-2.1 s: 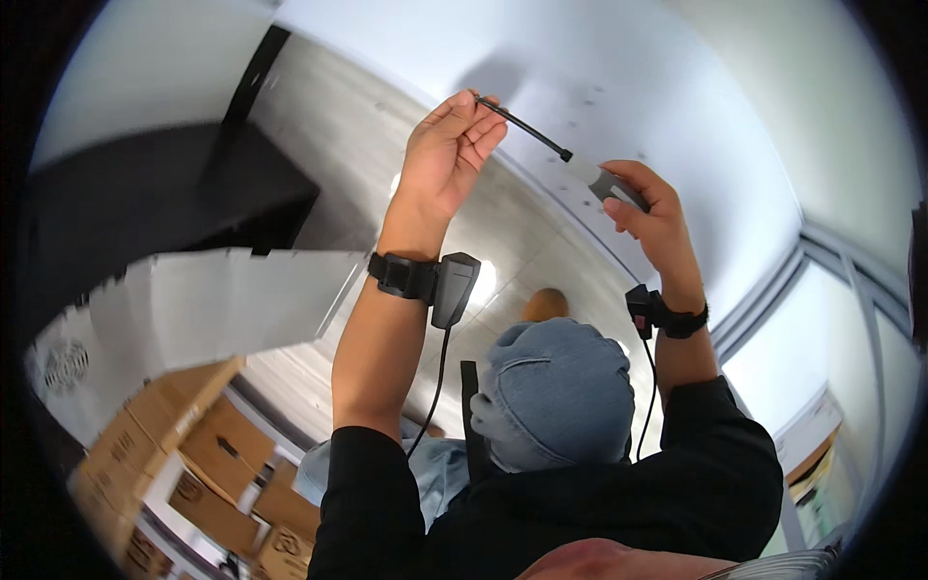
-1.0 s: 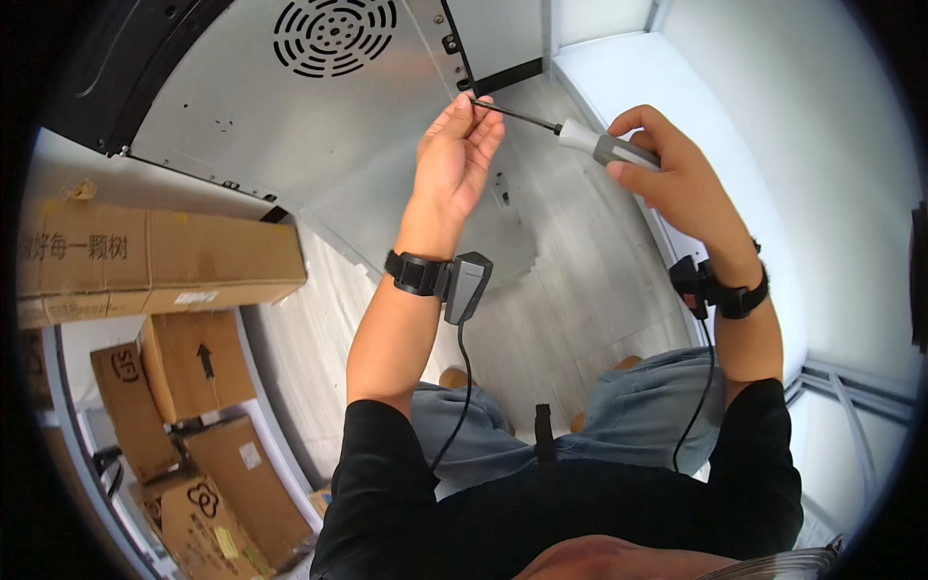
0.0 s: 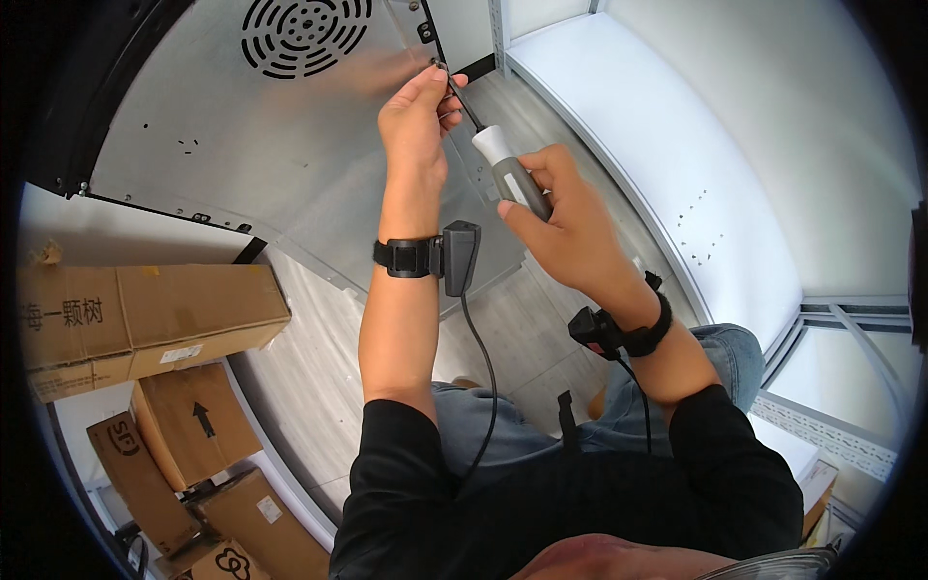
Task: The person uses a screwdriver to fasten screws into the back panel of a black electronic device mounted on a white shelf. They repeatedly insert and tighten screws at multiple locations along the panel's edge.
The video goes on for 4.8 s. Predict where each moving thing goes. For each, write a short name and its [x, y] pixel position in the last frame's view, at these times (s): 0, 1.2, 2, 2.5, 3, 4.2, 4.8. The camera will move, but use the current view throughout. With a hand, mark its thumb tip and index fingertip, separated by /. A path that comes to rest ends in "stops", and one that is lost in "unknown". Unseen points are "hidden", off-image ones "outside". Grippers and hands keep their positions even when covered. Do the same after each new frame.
left hand: [439, 72]/[446, 70] [452, 82]/[472, 83] [460, 83]/[475, 96] [467, 84]/[475, 100] [474, 84]/[489, 94] [472, 83]/[478, 99] [474, 77]/[464, 107]
right hand: [507, 207]/[527, 172] [509, 199]/[523, 174] [505, 207]/[517, 174] [504, 202]/[509, 177] [529, 182]/[520, 190] [515, 183]/[519, 169] [534, 172]/[508, 187]

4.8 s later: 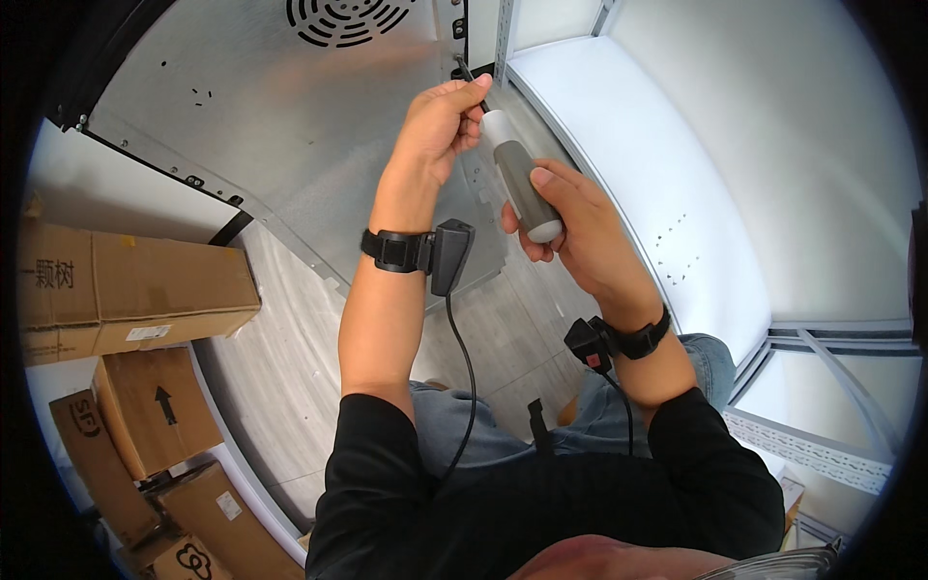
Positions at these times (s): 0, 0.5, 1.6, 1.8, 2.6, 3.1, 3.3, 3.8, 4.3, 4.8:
gray and white screwdriver: [497, 128] [550, 153] [695, 260] [696, 260] [658, 215] [648, 263] [643, 266] [539, 313] [399, 361] [368, 354]
small screw: hidden hidden [649, 198] [644, 196] [589, 177] [553, 246] [526, 253] [351, 256] [334, 201] [314, 181]
left hand: [487, 75]/[473, 102] [542, 97]/[520, 121] [649, 204]/[644, 195] [647, 201]/[643, 196] [579, 176]/[588, 178] [541, 245]/[550, 242] [518, 257]/[528, 251] [331, 258]/[348, 248] [318, 203]/[342, 199] [305, 192]/[331, 187]
right hand: [540, 168]/[511, 181] [576, 192]/[562, 192] [700, 280]/[699, 276] [700, 280]/[699, 276] [683, 243]/[672, 218] [679, 281]/[658, 254] [681, 287]/[655, 257] [606, 354]/[576, 294] [434, 441]/[439, 367] [396, 437]/[403, 364]

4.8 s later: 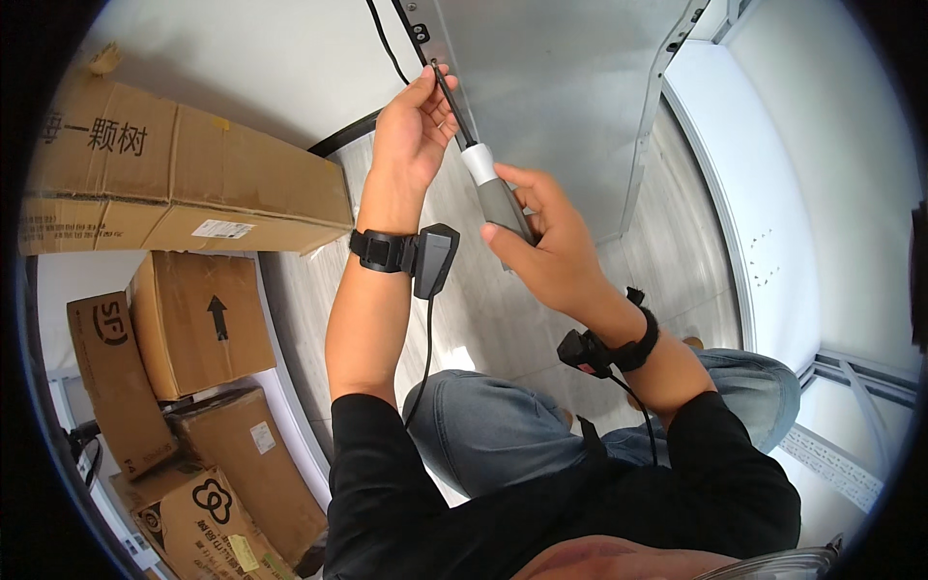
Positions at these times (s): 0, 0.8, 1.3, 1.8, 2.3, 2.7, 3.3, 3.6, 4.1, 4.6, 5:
gray and white screwdriver: [477, 161] [472, 155] [471, 152] [468, 153] [470, 150] [475, 148] [462, 149] [461, 145] [503, 174] [785, 148] [760, 235]
left hand: [425, 70]/[444, 69] [433, 76]/[459, 77] [455, 85]/[465, 100] [452, 92]/[468, 108] [447, 95]/[469, 104] [454, 94]/[470, 105] [456, 86]/[460, 107] [451, 85]/[472, 92] [485, 115]/[482, 138] [711, 125]/[712, 134] [720, 222]/[719, 215]
right hand: [490, 233]/[499, 177] [481, 218]/[490, 172] [469, 234]/[487, 187] [484, 212]/[476, 208] [504, 198]/[472, 213] [485, 211]/[494, 198] [476, 212]/[474, 206] [493, 201]/[456, 201] [533, 216]/[516, 205] [813, 181]/[804, 167] [766, 254]/[763, 243]

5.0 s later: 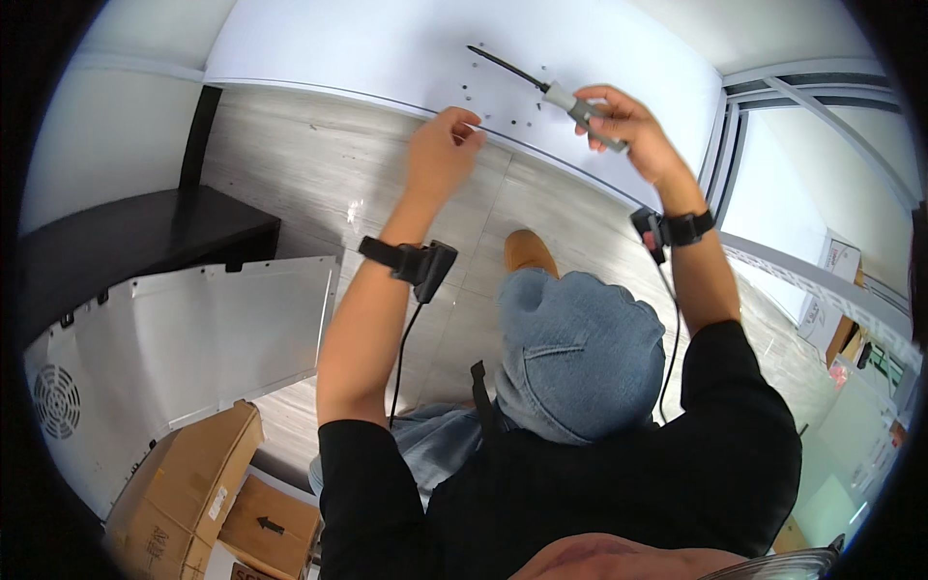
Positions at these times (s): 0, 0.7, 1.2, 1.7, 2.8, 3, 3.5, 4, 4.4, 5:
gray and white screwdriver: [558, 96] [575, 136] [409, 183] [354, 237] [304, 250] [322, 257] [336, 263] stops
small screw: [513, 122] [509, 121] [318, 211] [295, 284] [299, 255] [299, 251] [296, 242] stops
left hand: [479, 134]/[473, 121] [506, 127]/[502, 121] [324, 213]/[328, 207] [302, 283]/[304, 275] [302, 254]/[306, 248] [301, 250]/[305, 247] [299, 246]/[305, 243] stops
right hand: [590, 120]/[575, 98] [598, 161]/[587, 141] [453, 178]/[428, 170] [381, 223]/[360, 222] [310, 252]/[320, 242] [333, 262]/[338, 254] [348, 279]/[348, 264] [350, 284]/[351, 269] [349, 283]/[350, 267] [351, 281]/[364, 270]

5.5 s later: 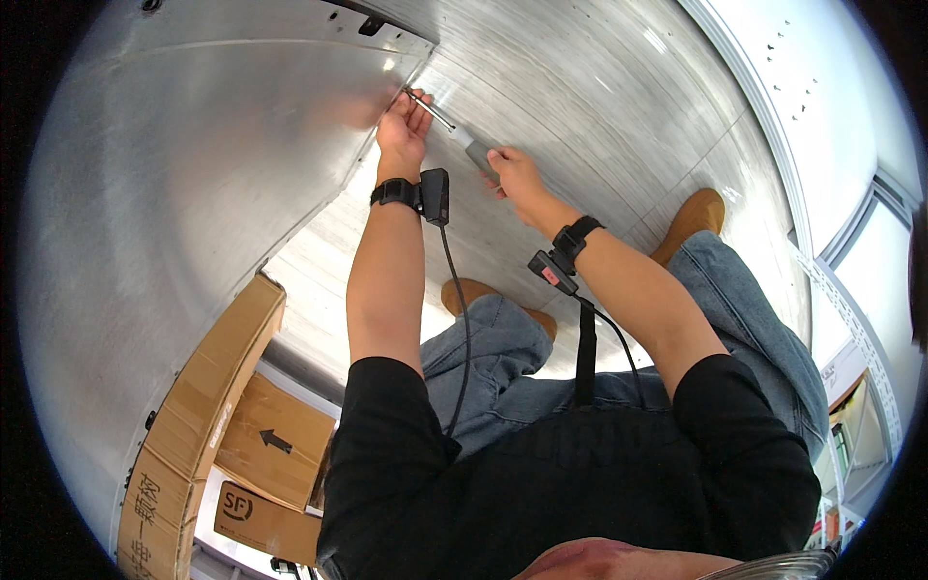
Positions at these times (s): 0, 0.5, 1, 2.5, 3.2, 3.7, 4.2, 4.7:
right hand: [479, 164]/[487, 161] [489, 147]/[489, 160] [488, 149]/[485, 165] [489, 151]/[485, 174] [492, 145]/[486, 172] [488, 143]/[481, 173] [488, 145]/[483, 171] [492, 156]/[491, 175]

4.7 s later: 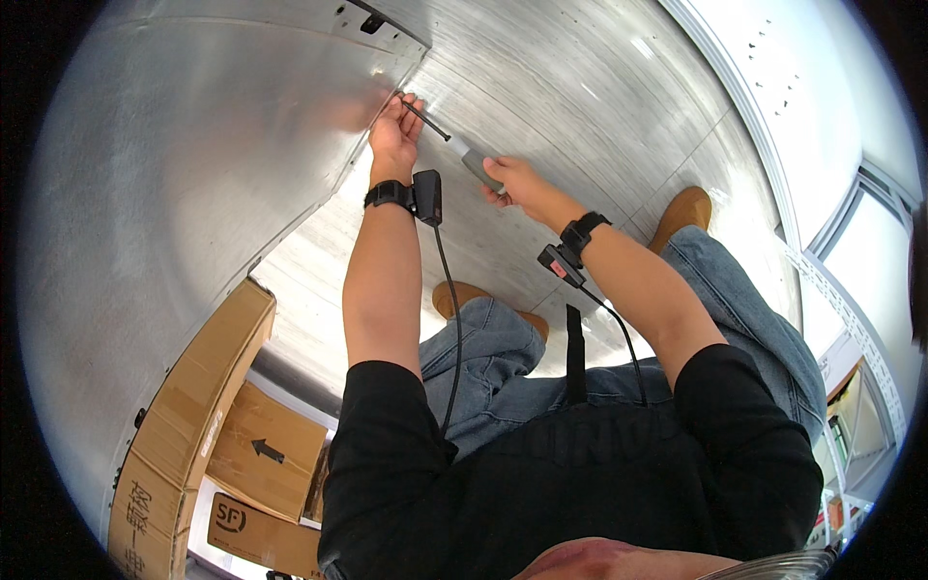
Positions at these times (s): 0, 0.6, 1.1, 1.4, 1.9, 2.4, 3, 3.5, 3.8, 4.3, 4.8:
gray and white screwdriver: [457, 145] [639, 21] [816, 124] [781, 157] [741, 96] [676, 126] [657, 165] [619, 212] [588, 213] [572, 206] [574, 202]
small screw: hidden hidden [752, 81] [725, 70] [647, 33] [552, 143] [545, 174] [533, 157] [534, 152] [530, 143] [532, 136]
left hand: [394, 100]/[403, 95] [524, 8]/[540, 9] [745, 66]/[736, 60] [723, 77]/[723, 63] [631, 38]/[640, 37] [530, 144]/[539, 139] [525, 167]/[533, 161] [519, 151]/[528, 145] [522, 145]/[527, 139] [521, 136]/[518, 132] [521, 128]/[521, 127]
right hand: [483, 158]/[482, 177] [683, 21]/[679, 24] [840, 146]/[824, 134] [797, 179]/[782, 166] [770, 119]/[750, 105] [716, 132]/[696, 119] [691, 167]/[680, 144] [641, 236]/[636, 217] [604, 240]/[598, 227] [585, 232]/[578, 223] [586, 228]/[580, 221]

